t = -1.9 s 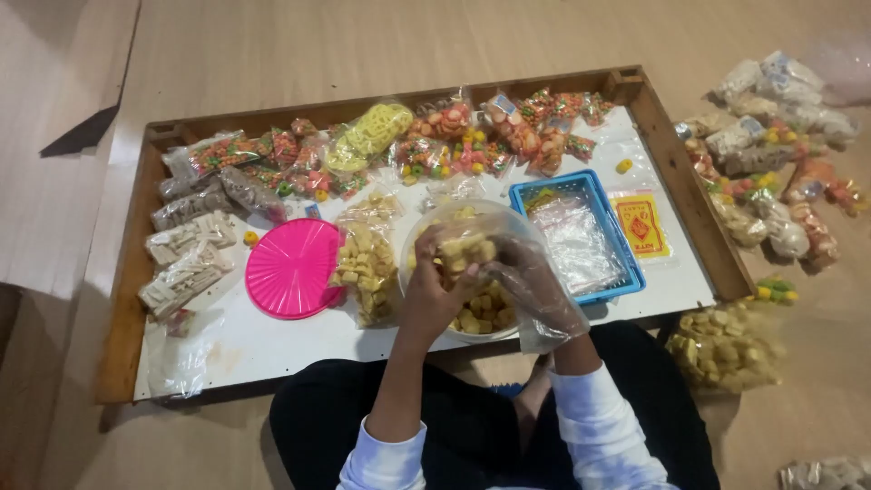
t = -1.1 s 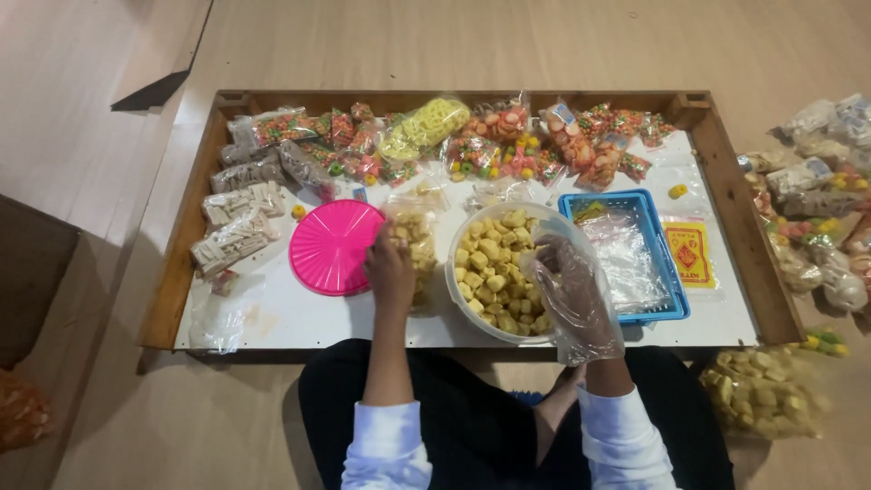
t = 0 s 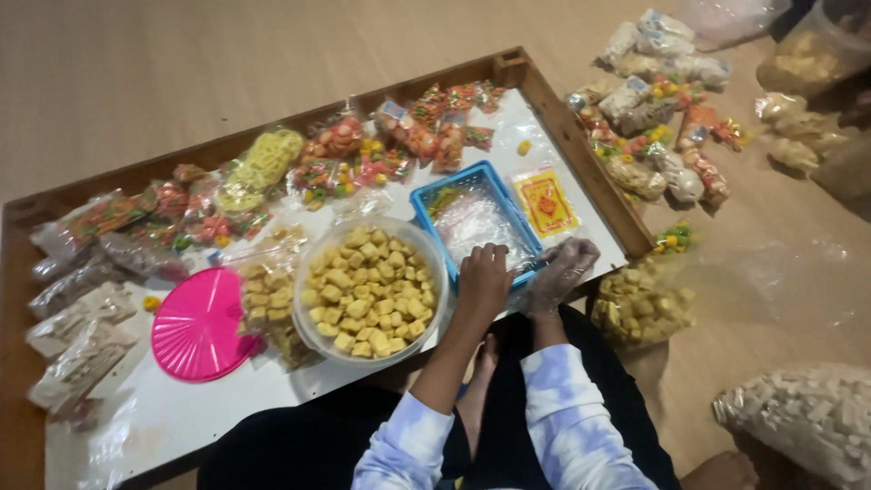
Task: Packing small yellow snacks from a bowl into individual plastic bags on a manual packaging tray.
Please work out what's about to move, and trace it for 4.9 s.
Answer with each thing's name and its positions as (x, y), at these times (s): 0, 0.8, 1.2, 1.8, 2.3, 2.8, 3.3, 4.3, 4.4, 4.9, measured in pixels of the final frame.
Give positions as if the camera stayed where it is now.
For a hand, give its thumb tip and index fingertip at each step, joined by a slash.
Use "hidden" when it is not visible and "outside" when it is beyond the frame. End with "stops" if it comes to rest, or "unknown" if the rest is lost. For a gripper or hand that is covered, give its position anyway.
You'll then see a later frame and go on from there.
clear zip bag for yellow snacks: hidden (496, 253) (489, 249) (379, 275) (356, 294) (354, 302) (362, 301) (369, 302) (368, 301) (378, 314)
left hand: (511, 272)/(505, 251) (473, 247)/(481, 247) (478, 275)/(485, 277) (381, 314)/(380, 312) (335, 329)/(336, 333) (389, 326)/(381, 335) (318, 320)/(324, 309) (345, 333)/(329, 296) (344, 335)/(321, 293) (418, 333)/(377, 275)
right hand: (576, 237)/(571, 245) (517, 244)/(512, 238) (517, 240)/(522, 230) (397, 323)/(415, 277) (422, 313)/(388, 330) (375, 302)/(382, 287) (409, 285)/(404, 257) (413, 285)/(409, 263) (413, 284)/(408, 260) (407, 315)/(396, 293)

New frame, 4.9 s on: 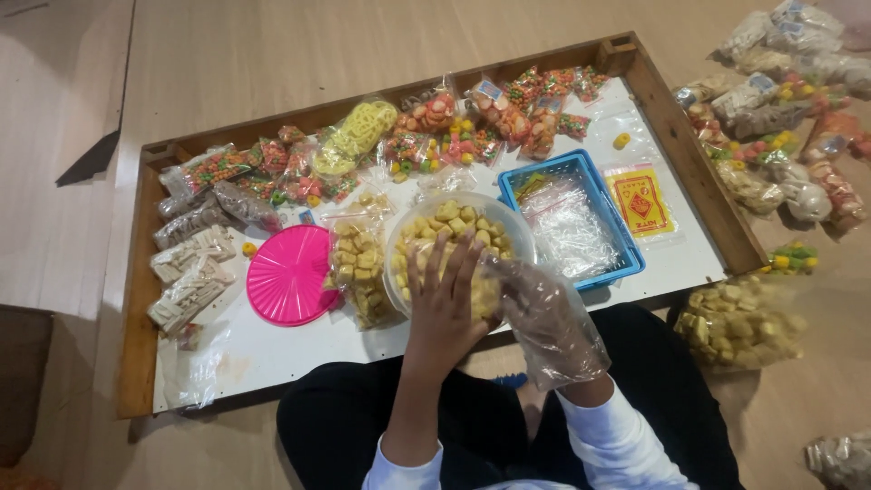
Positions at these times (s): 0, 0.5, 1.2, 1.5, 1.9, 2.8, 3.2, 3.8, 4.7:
clear zip bag for yellow snacks: (471, 283) (440, 273) (414, 275) (406, 294) (460, 261) (461, 254) (451, 252) stops
left hand: (504, 308)/(478, 244) (471, 285)/(429, 235) (454, 283)/(396, 238) (443, 292)/(376, 258) (473, 268)/(449, 230) (451, 284)/(452, 233) (468, 265)/(439, 223) stops
right hand: (500, 288)/(492, 265) (486, 260)/(478, 260) (449, 305)/(460, 299) (462, 291)/(467, 277) (478, 234)/(477, 212) (475, 238)/(472, 219) (499, 232)/(491, 222) (501, 248)/(492, 245) (489, 232)/(484, 243)

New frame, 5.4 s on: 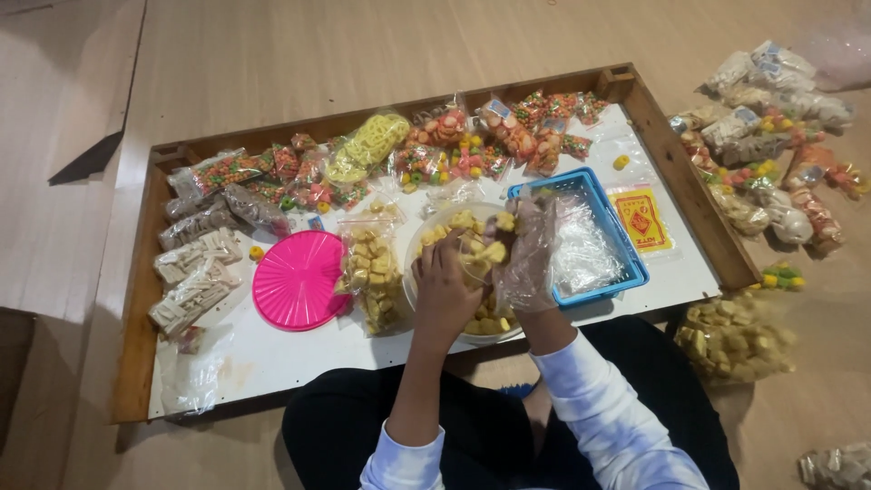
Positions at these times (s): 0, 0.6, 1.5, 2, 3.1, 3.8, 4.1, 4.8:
clear zip bag for yellow snacks: (474, 260) (470, 257) (466, 269) (445, 284) (461, 281) (481, 279) (480, 272) (476, 272)
left hand: (487, 280)/(462, 231) (482, 285)/(462, 229) (495, 285)/(469, 231) (452, 280)/(426, 236) (487, 292)/(463, 251) (489, 293)/(473, 248) (480, 282)/(466, 243) (489, 275)/(466, 242)
right hand: (520, 201)/(524, 209) (509, 218)/(501, 217) (516, 238)/(509, 241) (521, 237)/(516, 240) (471, 283)/(485, 284) (475, 258)/(472, 256) (481, 246)/(487, 228) (510, 212)/(512, 215)

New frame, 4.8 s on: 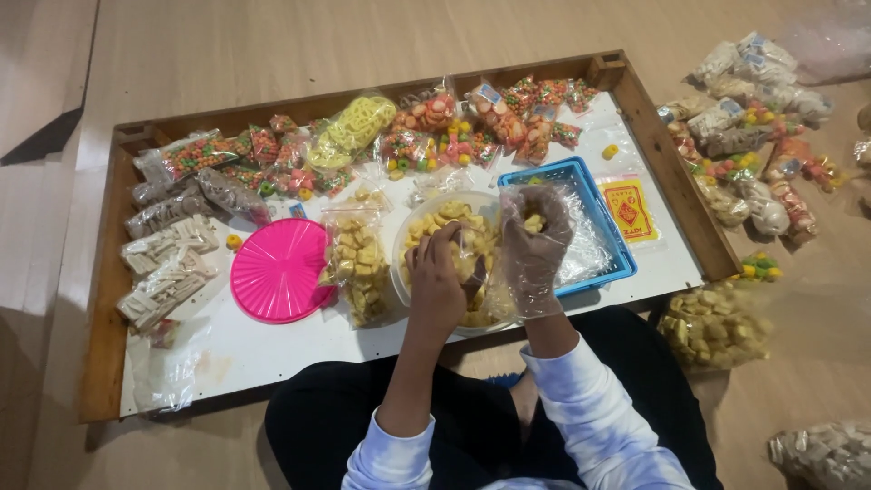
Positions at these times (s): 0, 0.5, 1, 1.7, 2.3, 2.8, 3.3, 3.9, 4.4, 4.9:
clear zip bag for yellow snacks: (468, 261) (471, 258) (470, 253) (471, 254) (442, 279) (412, 277) (476, 263) (475, 259) (477, 257) (433, 278)
handful of yellow snacks: (533, 223) (524, 227) (515, 236) hidden hidden hidden hidden hidden hidden hidden
handful of yellow snacks: hidden hidden hidden hidden hidden hidden (521, 219) (515, 225) (486, 244) hidden
left hand: (481, 264)/(459, 230) (476, 279)/(460, 229) (486, 270)/(462, 230) (480, 276)/(461, 229) (444, 272)/(424, 231) (426, 264)/(391, 236) (496, 267)/(470, 229) (497, 270)/(470, 231) (497, 266)/(466, 230) (426, 275)/(414, 242)
right hand: (506, 200)/(509, 202) (535, 185)/(533, 198) (541, 197)/(527, 210) (510, 207)/(486, 215) (486, 220)/(488, 237) (489, 213)/(484, 225) (537, 184)/(529, 195) (496, 217)/(497, 215) (492, 240)/(470, 229) (498, 236)/(496, 225)

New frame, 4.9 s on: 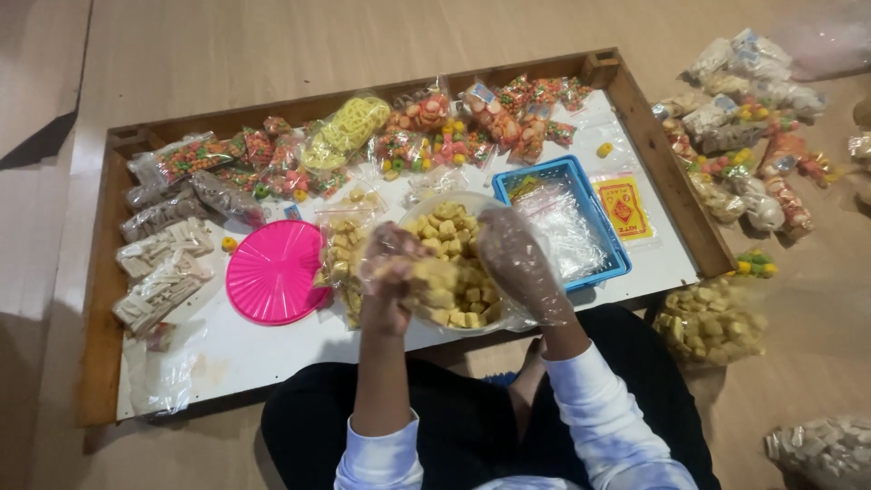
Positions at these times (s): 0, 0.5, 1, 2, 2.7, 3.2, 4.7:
clear zip bag for yellow snacks: (419, 278) (403, 292) (410, 277) (442, 264) (442, 258) (409, 278) (453, 255)
left hand: (412, 275)/(400, 242) (386, 279)/(370, 239) (435, 264)/(402, 238) (470, 277)/(441, 228) (464, 279)/(439, 227) (385, 265)/(385, 230) (480, 276)/(431, 224)
right hand: (486, 235)/(483, 224) (446, 280)/(464, 245) (450, 294)/(449, 264) (463, 217)/(459, 228) (454, 238)/(440, 221) (476, 234)/(475, 232) (474, 250)/(479, 238)

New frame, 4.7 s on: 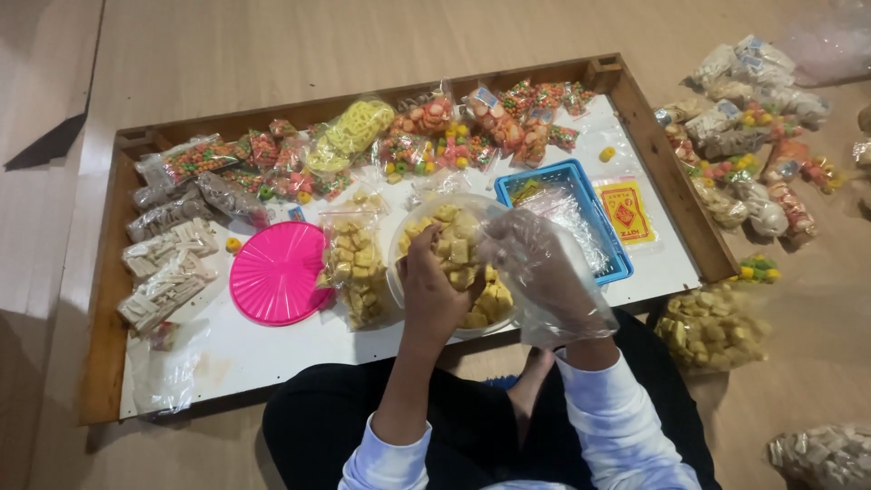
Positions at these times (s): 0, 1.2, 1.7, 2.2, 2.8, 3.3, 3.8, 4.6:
clear zip bag for yellow snacks: (459, 256) (453, 256) (458, 265) (462, 272) (467, 274) (467, 273) (471, 280) (489, 274)
left hand: (485, 278)/(437, 225) (467, 287)/(453, 244) (471, 289)/(456, 235) (468, 299)/(455, 246) (459, 254)/(459, 246) (441, 247)/(443, 251) (476, 263)/(469, 259) (503, 294)/(480, 260)
right hand: (481, 251)/(485, 239) (482, 265)/(473, 244) (475, 264)/(477, 254) (480, 263)/(478, 253) (484, 263)/(487, 251) (499, 248)/(507, 228) (477, 265)/(479, 256) (523, 247)/(521, 255)

